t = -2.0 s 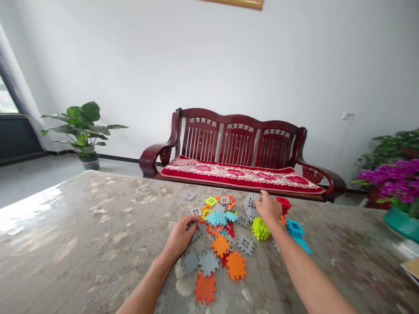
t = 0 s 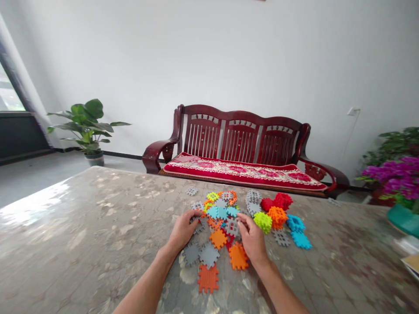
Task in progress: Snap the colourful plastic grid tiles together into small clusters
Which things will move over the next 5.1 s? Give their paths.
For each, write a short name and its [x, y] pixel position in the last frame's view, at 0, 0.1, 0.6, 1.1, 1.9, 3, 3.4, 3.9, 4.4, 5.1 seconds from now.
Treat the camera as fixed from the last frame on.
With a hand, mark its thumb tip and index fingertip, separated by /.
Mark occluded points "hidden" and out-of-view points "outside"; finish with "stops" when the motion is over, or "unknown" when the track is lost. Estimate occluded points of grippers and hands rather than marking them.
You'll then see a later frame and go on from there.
gray grid tile: [232, 227] [234, 227] [236, 226] [238, 224] [256, 192] stops
left hand: [196, 221]/[203, 216] [196, 221]/[203, 216] [196, 222]/[203, 216] [196, 222]/[203, 216] [195, 222]/[203, 217] [192, 221]/[200, 211] [195, 219]/[200, 211] [203, 221]/[207, 217] [204, 223]/[204, 222] [200, 237]/[208, 222]
right hand: [240, 223]/[236, 215] [241, 222]/[236, 215] [237, 233]/[235, 216] [241, 232]/[237, 213] [259, 196]/[256, 184] [237, 234]/[229, 228] [237, 232]/[229, 229] [236, 231]/[227, 229] [237, 231]/[228, 229] [241, 232]/[231, 228]

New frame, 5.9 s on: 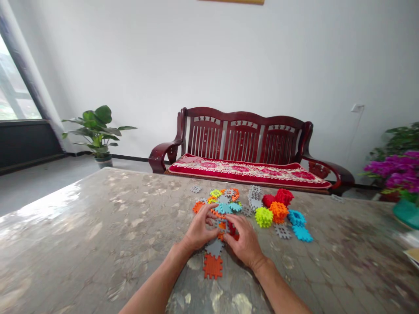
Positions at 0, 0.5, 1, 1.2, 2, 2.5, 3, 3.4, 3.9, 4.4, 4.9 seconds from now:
gray grid tile: [218, 224] [236, 223] [243, 222] [245, 221] [292, 229] [287, 229] [284, 227] [281, 230] [281, 230] [277, 232] [276, 232]
dark orange solid tile: [213, 266] [213, 266] [206, 257] [203, 253] [194, 240] stops
gray solid tile: [215, 248] hidden hidden hidden [198, 227] stops
left hand: [216, 230]/[218, 207] [229, 248]/[229, 215] [223, 237]/[224, 219] [220, 228]/[224, 218] [230, 242]/[239, 238] stops
right hand: [226, 233]/[225, 218] [235, 227]/[236, 211] [240, 226]/[243, 210] [243, 225]/[247, 208] [290, 233]/[295, 216] [288, 235]/[287, 216] [281, 230]/[286, 216] [278, 231]/[278, 223] [282, 232]/[280, 222] [275, 233]/[277, 223] [276, 234]/[280, 222]

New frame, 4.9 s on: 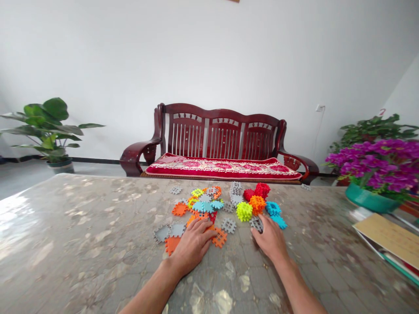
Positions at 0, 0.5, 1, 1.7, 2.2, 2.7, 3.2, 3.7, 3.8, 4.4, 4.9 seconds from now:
gray grid tile: [228, 225] [228, 225] [228, 225] [228, 225] [228, 225] [228, 225] [228, 227] [223, 231] [223, 229] [229, 222] [229, 222]
gray solid tile: [177, 230] [177, 230] [177, 230] [177, 230] [177, 230] [170, 229] [165, 229] stops
gray solid tile: [162, 233] [162, 233] [162, 233] [162, 233] [162, 233] [158, 233] [154, 235] stops
orange square tile: [219, 237] [219, 237] [219, 237] [219, 237] [219, 237] [211, 237] [205, 233] stops
left hand: [210, 240]/[219, 236] [209, 240]/[219, 236] [210, 240]/[219, 235] [210, 240]/[219, 236] [210, 239]/[219, 236] [205, 233]/[205, 237] [198, 226]/[199, 229] [196, 225]/[200, 226] [196, 225]/[200, 226] [197, 225]/[199, 228] [199, 227]/[202, 229]
right hand: [255, 227]/[259, 215] [258, 221]/[261, 214] [253, 226]/[259, 215] [260, 224]/[262, 212] [259, 226]/[261, 216] [255, 223]/[251, 216] [233, 234]/[229, 221] [232, 239]/[227, 218] [231, 237]/[226, 218] [237, 230]/[237, 212] [237, 230]/[236, 214]

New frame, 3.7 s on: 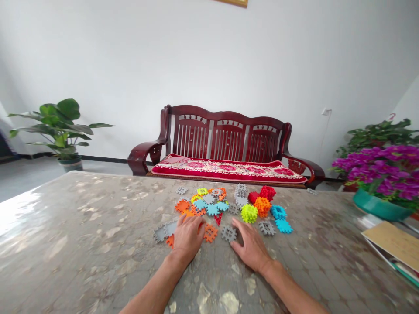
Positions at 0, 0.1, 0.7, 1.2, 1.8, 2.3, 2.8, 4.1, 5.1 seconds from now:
gray grid tile: [228, 233] [229, 231] [235, 224] [235, 224] [234, 230] [234, 231] [238, 224] [242, 188] [242, 188]
left hand: [202, 225]/[206, 226] [202, 226]/[206, 227] [203, 226]/[205, 229] [205, 227]/[207, 230] [206, 228]/[207, 231] [206, 227]/[208, 230] [206, 228]/[208, 231] [202, 225]/[206, 227] [177, 214]/[176, 210]
right hand: [237, 241]/[233, 220] [236, 239]/[232, 220] [243, 232]/[243, 214] [242, 232]/[242, 216] [236, 238]/[234, 219] [238, 238]/[235, 219] [241, 231]/[240, 216] [244, 187]/[244, 176] [236, 222]/[229, 216]

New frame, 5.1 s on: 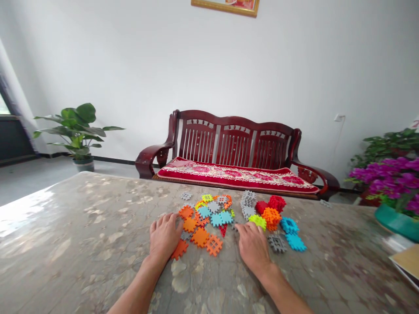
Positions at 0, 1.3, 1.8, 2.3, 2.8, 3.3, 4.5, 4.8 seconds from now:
gray grid tile: [236, 227] [235, 231] [245, 233] [274, 236] [273, 239] [278, 237] stops
right hand: [243, 234]/[235, 227] [239, 240]/[236, 218] [250, 240]/[250, 219] [278, 242]/[277, 222] [271, 240]/[273, 228] [278, 239]/[278, 225] [271, 236]/[270, 238] [242, 247]/[239, 252]

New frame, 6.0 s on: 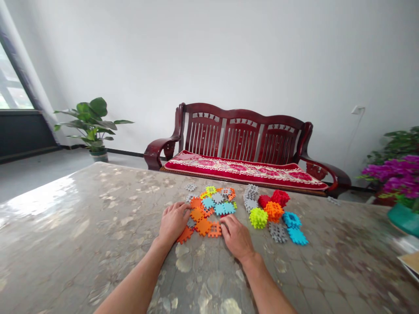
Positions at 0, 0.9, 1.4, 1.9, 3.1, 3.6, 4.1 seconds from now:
orange grid tile: hidden [196, 205] [196, 205] hidden [194, 206] [200, 207] [213, 222]
left hand: [188, 211]/[191, 210] [180, 211]/[186, 209] [195, 213]/[193, 209] [197, 219]/[207, 210] [189, 203]/[189, 202] [197, 205]/[197, 197] [210, 216]/[211, 205]
right hand: [224, 225]/[220, 225] [225, 221]/[220, 218] [224, 223]/[219, 219] [226, 224]/[218, 221] [227, 224]/[218, 223] [226, 224]/[219, 219] [217, 230]/[214, 211]

